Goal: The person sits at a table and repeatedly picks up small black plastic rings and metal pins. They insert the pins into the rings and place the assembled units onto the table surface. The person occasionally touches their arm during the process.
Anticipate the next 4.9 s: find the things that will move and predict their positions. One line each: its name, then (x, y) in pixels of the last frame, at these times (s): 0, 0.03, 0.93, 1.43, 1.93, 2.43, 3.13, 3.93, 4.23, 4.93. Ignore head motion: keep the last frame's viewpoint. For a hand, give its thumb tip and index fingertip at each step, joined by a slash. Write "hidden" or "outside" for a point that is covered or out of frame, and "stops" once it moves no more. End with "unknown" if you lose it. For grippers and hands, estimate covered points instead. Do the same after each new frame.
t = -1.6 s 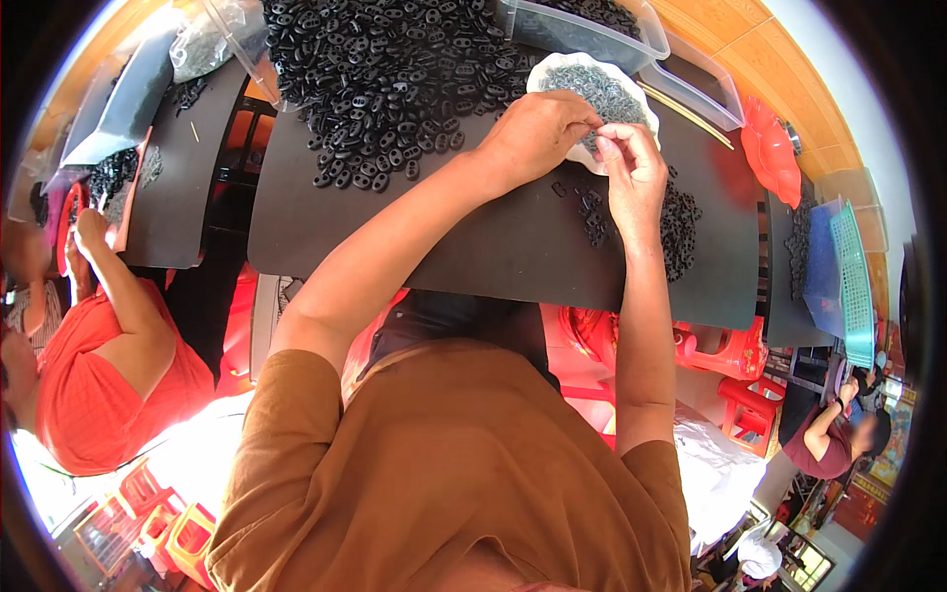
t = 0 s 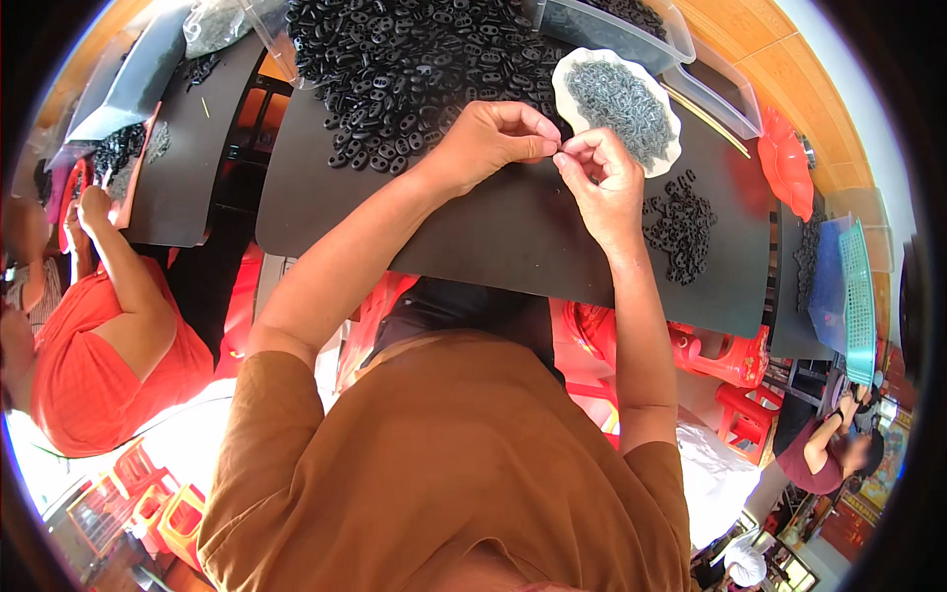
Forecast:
right hand: (557, 158)/(568, 151) (557, 158)/(568, 151) (562, 155)/(574, 146) (561, 157)/(572, 148) (558, 161)/(570, 155) (563, 151)/(575, 152) (556, 150)/(560, 133) (551, 151)/(559, 136) (558, 144)/(565, 136) (574, 138)/(568, 134)

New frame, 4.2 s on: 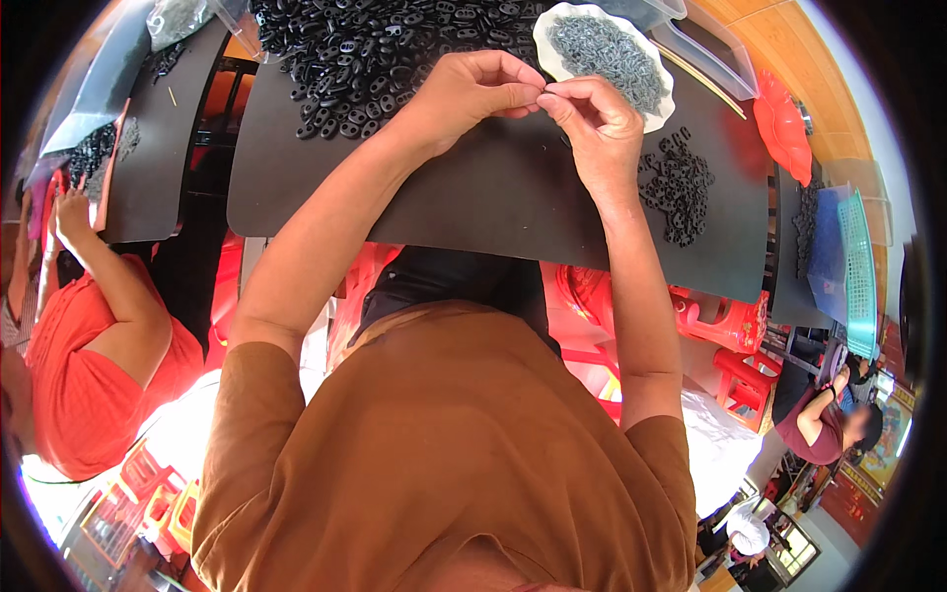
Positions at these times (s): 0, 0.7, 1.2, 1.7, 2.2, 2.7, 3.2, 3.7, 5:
left hand: (534, 93)/(538, 87) (536, 91)/(541, 82) (531, 83)/(534, 80) (539, 94)/(543, 61) (558, 222)/(624, 188) (560, 235)/(630, 214) (561, 230)/(630, 206) (559, 236)/(618, 222) (558, 240)/(619, 220)
right hand: (541, 98)/(548, 90) (558, 91)/(552, 87) (544, 95)/(542, 83) (558, 82)/(549, 84) (592, 72)/(582, 69) stops

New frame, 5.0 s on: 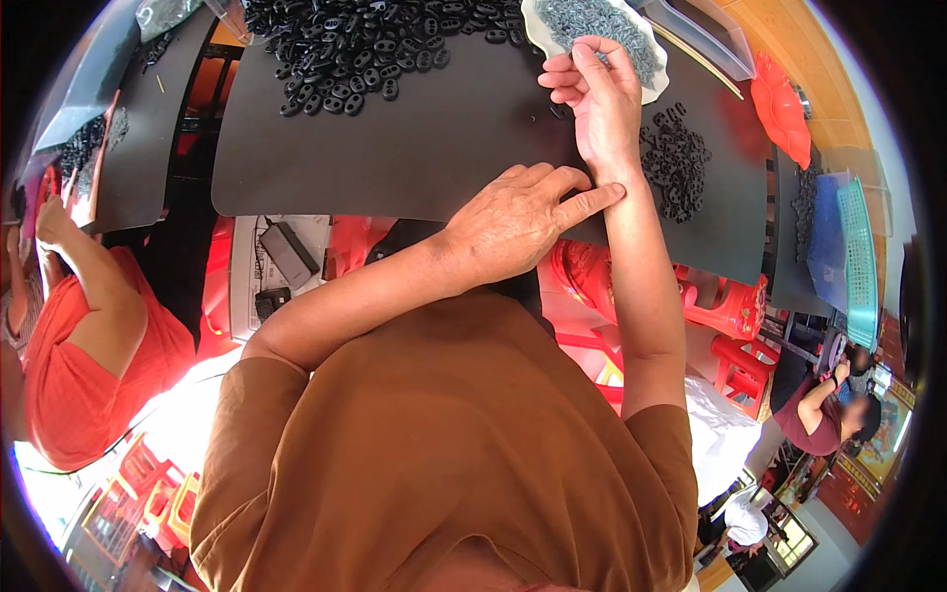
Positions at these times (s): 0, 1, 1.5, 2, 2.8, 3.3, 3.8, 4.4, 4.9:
small black plastic insert: hidden hidden hidden hidden hidden (530, 78) (541, 70) (540, 62) (542, 62)
small metal pin: hidden hidden hidden hidden hidden (522, 77) (530, 72) (532, 61) (532, 60)
left hand: (551, 214)/(614, 192) (557, 209)/(610, 193) (558, 207)/(610, 189) (558, 210)/(608, 191) (493, 159)/(516, 141) (448, 66)/(460, 52) (462, 65)/(482, 50) (507, 89)/(513, 70) (509, 74)/(510, 59)

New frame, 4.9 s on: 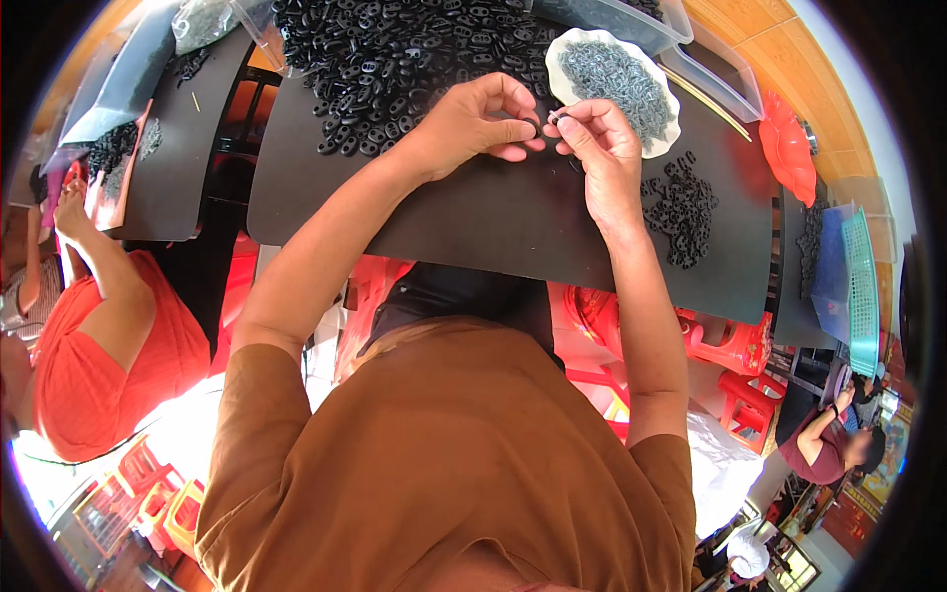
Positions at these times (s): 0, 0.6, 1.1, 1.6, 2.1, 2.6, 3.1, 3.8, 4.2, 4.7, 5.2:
small black plastic insert: (562, 117) (558, 121) (556, 122) (555, 123) (558, 120) (551, 125) (548, 125) (544, 125) (545, 127) (546, 129) (545, 121)
black oval plastic ring: (531, 127) (533, 111) (535, 112) (532, 109) (522, 110) (536, 133) (532, 135) stops
left hand: (532, 128)/(533, 112) (529, 118)/(539, 101) (526, 115)/(536, 102) (525, 111)/(539, 97) (525, 110)/(528, 110) (537, 121)/(537, 127) (534, 134)/(533, 135) stops
right hand: (564, 120)/(566, 115) (563, 122)/(564, 117) (558, 125)/(562, 120) (559, 125)/(563, 120) (563, 124)/(562, 114) (553, 127)/(554, 117) (549, 133)/(548, 127) (548, 135)/(555, 124) (542, 132)/(548, 139) (555, 124)/(555, 116) (555, 128)/(557, 114)

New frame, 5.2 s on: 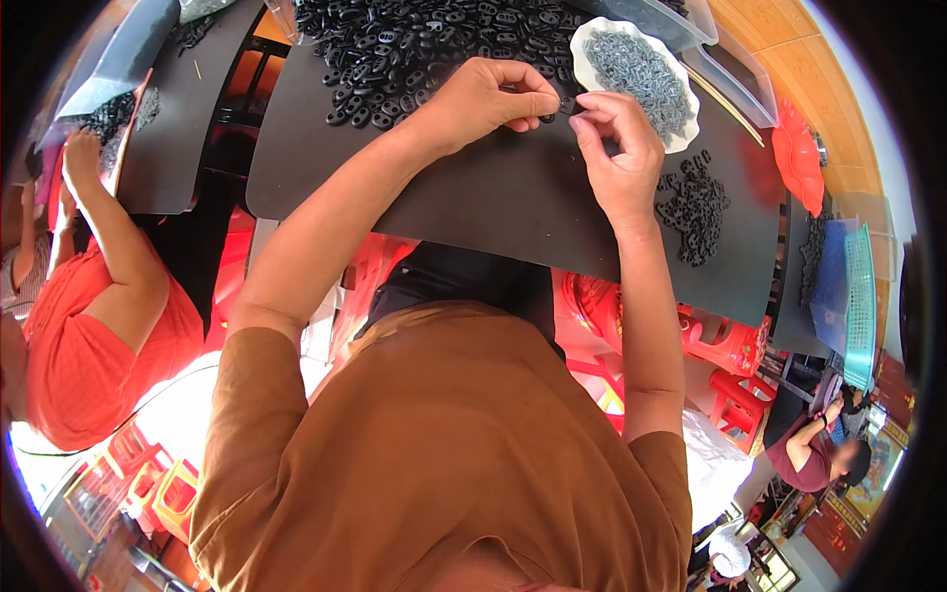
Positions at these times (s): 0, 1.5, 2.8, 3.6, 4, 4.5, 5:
small black plastic insert: (570, 107) (589, 102) (566, 109) (563, 112) hidden hidden hidden
black oval plastic ring: (549, 115) (563, 114) (566, 93) (565, 102) (554, 112) (557, 121) (559, 124)
left hand: (555, 103)/(552, 108) (558, 118)/(568, 103) (552, 93)/(559, 78) (550, 104)/(555, 92) (542, 108)/(548, 101) (549, 117)/(554, 111) (547, 121)/(552, 115)
right hand: (579, 115)/(583, 100) (591, 108)/(592, 93) (571, 114)/(576, 113) (564, 119)/(570, 116) (553, 122)/(565, 108) (555, 132)/(564, 110) (558, 136)/(567, 122)

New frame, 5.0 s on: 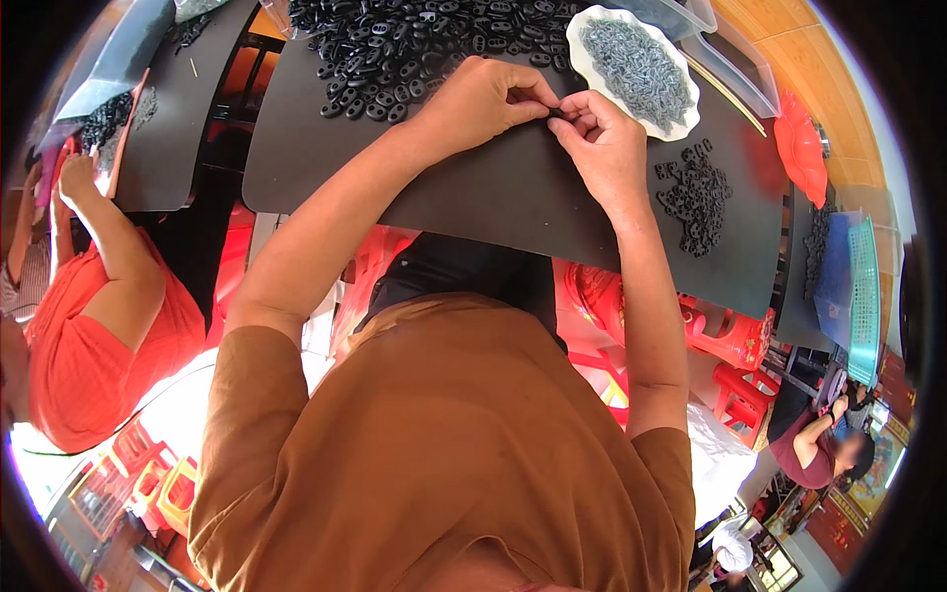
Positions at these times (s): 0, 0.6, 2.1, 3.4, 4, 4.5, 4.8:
black oval plastic ring: (556, 112) (556, 114) (545, 122) (528, 65) hidden hidden hidden
left hand: (544, 109)/(549, 103) (545, 112)/(547, 106) (533, 123)/(547, 110) (518, 76)/(523, 58) (496, 40)/(511, 39) (516, 69)/(533, 74) (526, 98)/(533, 93)
right hand: (555, 124)/(564, 110) (559, 120)/(570, 118) (550, 133)/(559, 122) (535, 134)/(544, 115) (521, 136)/(532, 120) (534, 139)/(543, 124) (537, 137)/(544, 125)

